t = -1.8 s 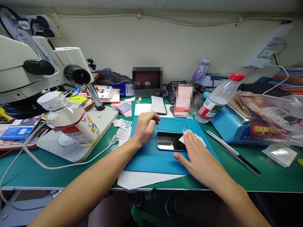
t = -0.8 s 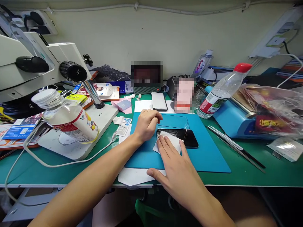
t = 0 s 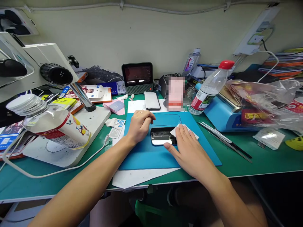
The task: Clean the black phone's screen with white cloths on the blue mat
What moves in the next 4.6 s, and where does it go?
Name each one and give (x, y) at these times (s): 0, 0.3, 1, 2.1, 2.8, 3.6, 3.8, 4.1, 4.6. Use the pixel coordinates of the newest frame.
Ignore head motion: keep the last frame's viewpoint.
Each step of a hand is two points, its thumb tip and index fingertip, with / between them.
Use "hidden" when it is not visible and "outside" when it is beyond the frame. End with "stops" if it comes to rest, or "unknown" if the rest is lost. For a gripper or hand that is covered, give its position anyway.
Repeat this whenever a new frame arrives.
white cleaning cloth: (182, 131) (164, 129) (161, 139) (162, 130) (185, 140) (160, 135) (169, 144) (184, 134) (162, 131)
right hand: (164, 143)/(177, 127) (140, 147)/(154, 127) (136, 168)/(149, 138) (136, 153)/(148, 127) (174, 162)/(177, 137) (141, 163)/(146, 136) (160, 173)/(159, 143) (176, 152)/(179, 130) (137, 152)/(150, 128)

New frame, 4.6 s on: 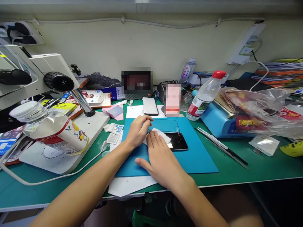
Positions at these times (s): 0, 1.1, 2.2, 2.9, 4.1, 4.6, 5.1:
white cleaning cloth: (159, 137) (161, 143) (180, 142) (180, 143) (168, 145) (170, 134) (161, 138)
left hand: (149, 119)/(154, 122) (150, 120)/(155, 123) (151, 120)/(154, 120) (151, 120)/(152, 114) (154, 122)/(156, 124) stops
right hand: (134, 158)/(147, 133) (140, 168)/(150, 142) (167, 165)/(172, 141) (168, 165)/(173, 140) (150, 172)/(157, 144) (149, 152)/(159, 131) (138, 168)/(149, 138)

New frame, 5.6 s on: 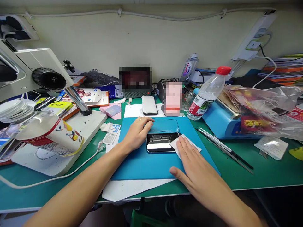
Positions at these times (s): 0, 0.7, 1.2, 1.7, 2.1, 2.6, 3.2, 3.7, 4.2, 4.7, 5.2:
white cleaning cloth: (183, 144) (161, 137) (157, 141) (181, 145) (173, 137) (159, 142) (177, 141) (159, 136) (163, 149) (171, 139) (154, 145)
left hand: (151, 121)/(155, 124) (150, 121)/(154, 123) (150, 120)/(154, 123) (150, 120)/(155, 123) (150, 119)/(154, 121) (149, 118)/(153, 120) (148, 122)/(149, 120) (145, 123)/(146, 111) (150, 129)/(149, 114) (150, 129)/(151, 115) (152, 128)/(150, 112)
right hand: (169, 166)/(176, 140) (130, 158)/(147, 133) (126, 169)/(143, 138) (170, 171)/(176, 142) (147, 155)/(161, 133) (133, 168)/(146, 140) (166, 160)/(173, 137) (135, 157)/(149, 133) (147, 178)/(153, 148) (154, 158)/(165, 136) (132, 180)/(142, 147)

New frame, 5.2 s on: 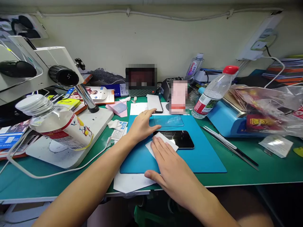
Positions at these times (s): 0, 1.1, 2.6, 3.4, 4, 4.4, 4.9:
white cleaning cloth: (162, 142) (187, 141) (188, 118) stops
clear glass screen protector: (167, 121) (168, 114) (175, 124) (175, 133) (175, 135) (174, 137) (172, 139)
left hand: (158, 126)/(157, 110) (159, 115)/(153, 111) (167, 130)/(176, 119) (170, 143)/(170, 124) (170, 146)/(170, 124) (168, 156)/(169, 125) (160, 150)/(159, 133)
right hand: (142, 174)/(149, 143) (187, 134)/(182, 135) (196, 110)/(184, 127) (191, 142)/(183, 124) (189, 146)/(183, 123) (188, 146)/(181, 125) (187, 147)/(179, 127)

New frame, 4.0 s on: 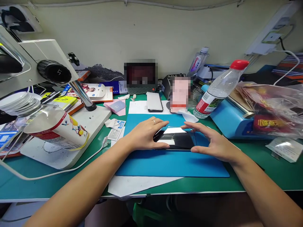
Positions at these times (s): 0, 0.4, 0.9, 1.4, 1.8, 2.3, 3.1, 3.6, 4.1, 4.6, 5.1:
white cleaning cloth: (190, 117) (190, 117) (190, 117) (190, 117) (190, 117) (190, 117) (190, 117) (186, 117) (184, 119) (153, 136) (157, 138)
left hand: (169, 148)/(170, 123) (167, 158)/(169, 125) (159, 152)/(158, 133) (159, 151)/(158, 133) (160, 151)/(159, 133) (160, 151)/(159, 132) (160, 153)/(160, 131) (156, 129)/(156, 133) (154, 129)/(157, 132) (148, 122)/(155, 123) (150, 125)/(155, 128)
right hand: (190, 147)/(184, 123) (189, 148)/(182, 125) (188, 149)/(180, 127) (188, 150)/(181, 128) (189, 153)/(182, 130) (189, 152)/(182, 130) (189, 145)/(183, 129) (190, 122)/(187, 115) (189, 120)/(187, 123) (154, 135)/(154, 138) (157, 138)/(159, 142)

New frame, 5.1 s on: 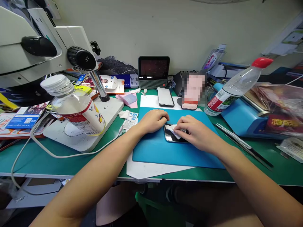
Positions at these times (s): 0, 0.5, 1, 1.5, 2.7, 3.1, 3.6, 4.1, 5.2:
white cleaning cloth: (173, 130) (202, 133) (203, 119) (168, 133) (195, 137) (188, 133) (192, 141) (201, 141) (197, 137)
left hand: (164, 118)/(168, 121) (165, 118)/(169, 122) (165, 116)/(171, 116) (164, 113)/(170, 113) (167, 116)/(171, 116) (168, 115)/(172, 116) (169, 116)/(172, 117) stops
right hand: (173, 130)/(174, 135) (206, 134)/(203, 136) (203, 117)/(204, 119) (165, 146)/(165, 134) (186, 157)/(190, 136) (168, 153)/(181, 131) (178, 169)/(184, 141) (190, 165)/(194, 140) (191, 159)/(192, 136)

